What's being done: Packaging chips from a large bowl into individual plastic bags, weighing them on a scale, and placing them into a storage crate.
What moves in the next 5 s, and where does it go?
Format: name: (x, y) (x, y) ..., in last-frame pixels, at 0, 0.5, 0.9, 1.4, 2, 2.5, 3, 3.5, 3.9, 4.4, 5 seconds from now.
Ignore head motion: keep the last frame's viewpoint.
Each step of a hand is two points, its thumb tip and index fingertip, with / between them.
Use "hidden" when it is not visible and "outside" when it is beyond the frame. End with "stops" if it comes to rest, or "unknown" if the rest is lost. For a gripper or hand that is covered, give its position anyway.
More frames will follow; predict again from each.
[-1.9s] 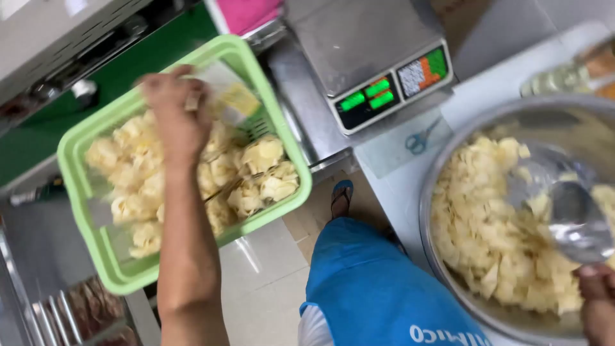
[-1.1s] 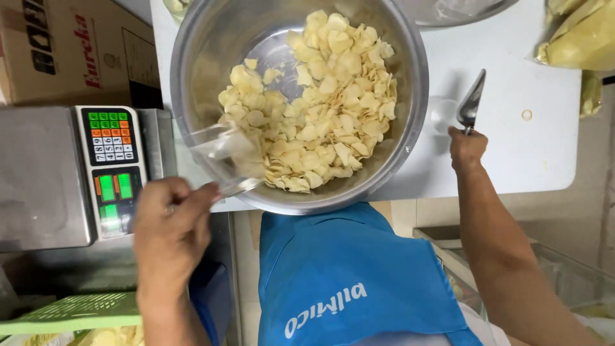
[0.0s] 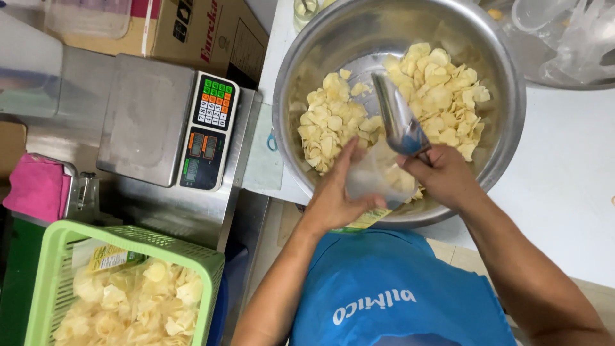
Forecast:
metal scoop: (398, 117) (413, 108) (394, 88) (350, 152) (348, 157) (362, 123) (392, 79) (497, 63) (430, 116) (424, 107) (369, 124)
clear plastic funnel cup: (382, 175) (283, 171) (237, 194) (240, 194) (264, 171) (277, 141) (354, 114) (298, 128) (303, 127) (299, 129) (292, 136)
clear plastic bag with yellow-green label: (365, 204) (313, 192) (280, 209) (271, 211) (282, 199) (277, 164) (345, 133) (317, 155) (321, 155) (318, 157) (308, 163)
left hand: (392, 207)/(357, 140) (311, 196)/(245, 136) (268, 215)/(189, 177) (267, 207)/(192, 181) (289, 187)/(217, 154) (297, 163)/(231, 113) (366, 137)/(314, 80) (319, 151)/(253, 107) (326, 146)/(257, 104) (321, 148)/(255, 106) (315, 156)/(246, 116)
right hand: (401, 161)/(411, 178) (442, 125)/(445, 121) (415, 101)/(418, 97) (362, 157)/(365, 158) (361, 162)/(360, 162) (399, 126)/(392, 119) (465, 91)/(436, 73) (498, 81)/(523, 79) (465, 126)/(464, 124) (450, 112)/(447, 109) (401, 124)/(393, 121)

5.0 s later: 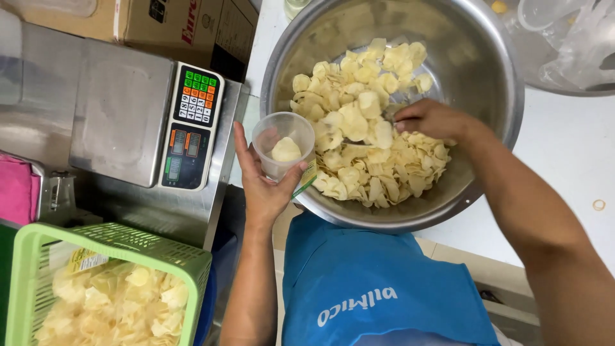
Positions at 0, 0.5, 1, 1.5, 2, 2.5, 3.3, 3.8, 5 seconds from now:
metal scoop: (365, 125) (382, 109) (454, 58) (370, 114) (383, 104) (360, 99) (330, 69) (276, 106) (291, 102)
clear plastic funnel cup: (283, 144) (346, 138) (328, 140) (301, 144) (299, 143) (339, 135) (330, 154) (287, 166) (297, 168)
clear plastic bag with yellow-green label: (301, 175) (336, 155) (320, 161) (298, 166) (294, 167) (328, 156) (311, 176) (277, 185) (285, 186)
left hand: (308, 166)/(233, 124) (361, 158)/(309, 98) (342, 166)/(282, 113) (319, 168)/(248, 125) (315, 165)/(248, 118) (355, 159)/(287, 101) (331, 182)/(275, 119) (299, 193)/(235, 153) (312, 204)/(265, 147)
right hand: (398, 127)/(389, 122) (458, 111)/(432, 104) (505, 75)/(496, 72) (394, 114)/(384, 108) (431, 110)/(417, 99) (463, 118)/(421, 96) (365, 137)/(369, 139) (312, 157)/(323, 168) (328, 158)/(328, 163)

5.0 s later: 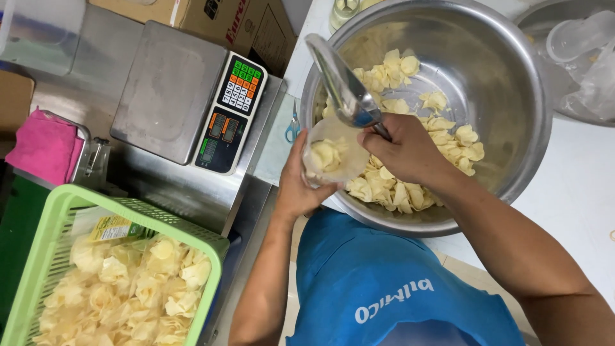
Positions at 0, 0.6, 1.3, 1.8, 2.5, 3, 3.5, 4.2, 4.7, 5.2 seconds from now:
metal scoop: (342, 85) (327, 107) (429, 102) (360, 133) (402, 107) (381, 67) (357, 65) (468, 64) (492, 113) (513, 118)
clear plastic funnel cup: (336, 150) (335, 172) (299, 171) (304, 158) (361, 133) (359, 140) (337, 144) (411, 129) (434, 156) (447, 155)
clear plastic bag with yellow-green label: (320, 168) (320, 184) (297, 181) (300, 174) (346, 146) (338, 152) (310, 164) (305, 155) (308, 140) (220, 79)
left hand: (344, 188)/(306, 129) (333, 211)/(291, 150) (321, 191)/(275, 145) (326, 181)/(280, 137) (359, 162)/(327, 105) (352, 172)/(322, 115) (333, 177)/(286, 134) (323, 172)/(278, 134) (323, 159)/(280, 117) (244, 96)/(181, 66)
right hand: (370, 140)/(369, 146) (358, 153)/(358, 158) (455, 116)/(460, 117) (386, 141)/(383, 138) (507, 114)/(460, 94) (401, 132)/(404, 119) (365, 134)/(370, 149) (443, 125)/(459, 141) (465, 159)/(478, 170) (476, 161)/(495, 176)

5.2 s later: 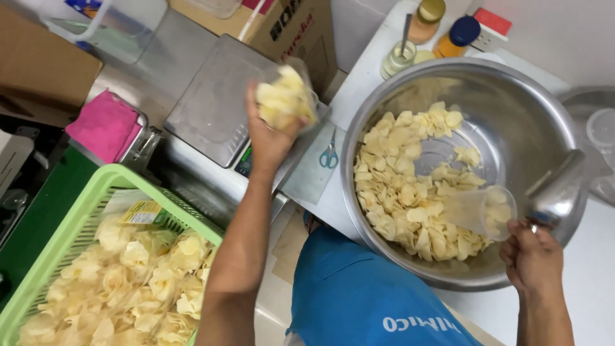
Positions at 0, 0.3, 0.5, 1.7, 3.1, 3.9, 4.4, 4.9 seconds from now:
metal scoop: (555, 190) (559, 205) (559, 205) (546, 185) (553, 163) (456, 154) (471, 169) (483, 171)
clear plastic funnel cup: (482, 211) (486, 219) (484, 217) (468, 206) (479, 199) (418, 182) (433, 190) (442, 192)
clear plastic bag with yellow-green label: (285, 98) (211, 81) (214, 82) (275, 86) (391, 164) (129, 219) (162, 233) (186, 248)
left hand: (304, 118)/(253, 80) (240, 94)/(185, 77) (244, 99)/(183, 79) (272, 104)/(250, 62) (392, 186)/(373, 131) (147, 223)/(88, 225) (160, 252)/(133, 232) (107, 211)/(112, 215)
right hand: (511, 223)/(530, 242) (513, 233)/(528, 252) (511, 232)/(524, 251) (496, 217)/(508, 239) (514, 205)/(519, 218) (447, 184)/(458, 191) (460, 192)/(472, 203) (471, 196)/(482, 204)

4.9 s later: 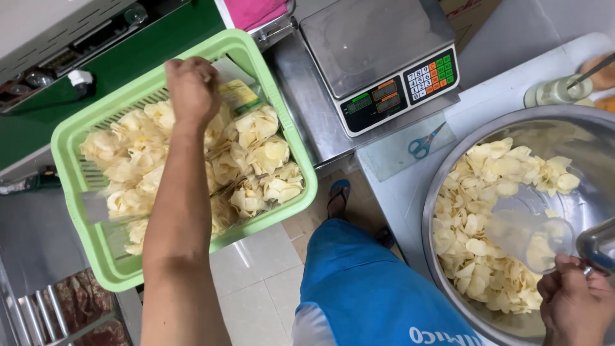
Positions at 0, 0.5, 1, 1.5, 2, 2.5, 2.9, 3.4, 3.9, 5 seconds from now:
metal scoop: (598, 245) outside outside (597, 213) (573, 225) (575, 275) (504, 284) (563, 270) outside (568, 242)
clear plastic funnel cup: (530, 240) (561, 224) (552, 219) (537, 247) (515, 246) (500, 199) (500, 203) (529, 212) (551, 227) (579, 211)
clear plastic bag with yellow-green label: (234, 89) (390, 64) (500, 218) (492, 252) (469, 256) (469, 228) (469, 229) (487, 215) (510, 223) (523, 213)
left hand: (214, 72)/(217, 79) (419, 102)/(423, 92) (531, 230)/(519, 226) (537, 271)/(555, 208) (504, 283)/(528, 206) (495, 233)/(506, 161) (498, 236)/(503, 165) (509, 240)/(543, 167) (521, 242)/(568, 183) (549, 234)/(593, 161)
right hand: (561, 260)/(572, 274) (606, 242)/(609, 270) (589, 241)/(587, 255) (549, 259)/(551, 267) (575, 272)/(568, 279) (596, 296)/(605, 297) (512, 298)/(504, 288) (611, 315)/(589, 295) outside (602, 288)/(602, 276)

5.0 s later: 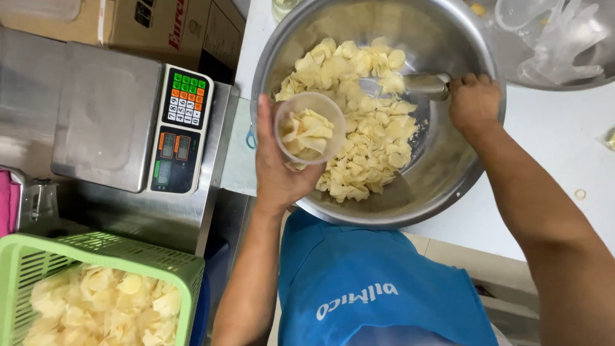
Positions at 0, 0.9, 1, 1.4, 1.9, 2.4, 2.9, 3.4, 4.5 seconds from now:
metal scoop: (413, 86) (389, 143) (404, 132) (392, 101) (428, 59) (396, 60) (335, 71) (279, 73) (287, 59)
clear plastic funnel cup: (309, 129) (286, 155) (298, 155) (344, 134) (344, 134) (354, 142) (321, 144) (274, 142) (276, 137)
clear plastic bag with yellow-green label: (302, 154) (283, 173) (293, 174) (336, 152) (334, 152) (343, 161) (308, 167) (254, 168) (262, 156)
left hand: (325, 153)/(261, 101) (315, 177)/(232, 132) (319, 176)/(251, 129) (354, 155)/(311, 101) (360, 156)/(303, 96) (363, 169)/(315, 101) (333, 170)/(273, 115) (281, 187)/(201, 134) (289, 174)/(226, 128)
right hand: (460, 96)/(454, 86) (429, 142)/(421, 135) (452, 135)/(442, 123) (462, 104)/(443, 88) (507, 64)/(505, 47) (382, 145)/(393, 138) (354, 139)/(361, 147) (304, 138)/(319, 150) (310, 131)/(320, 146)

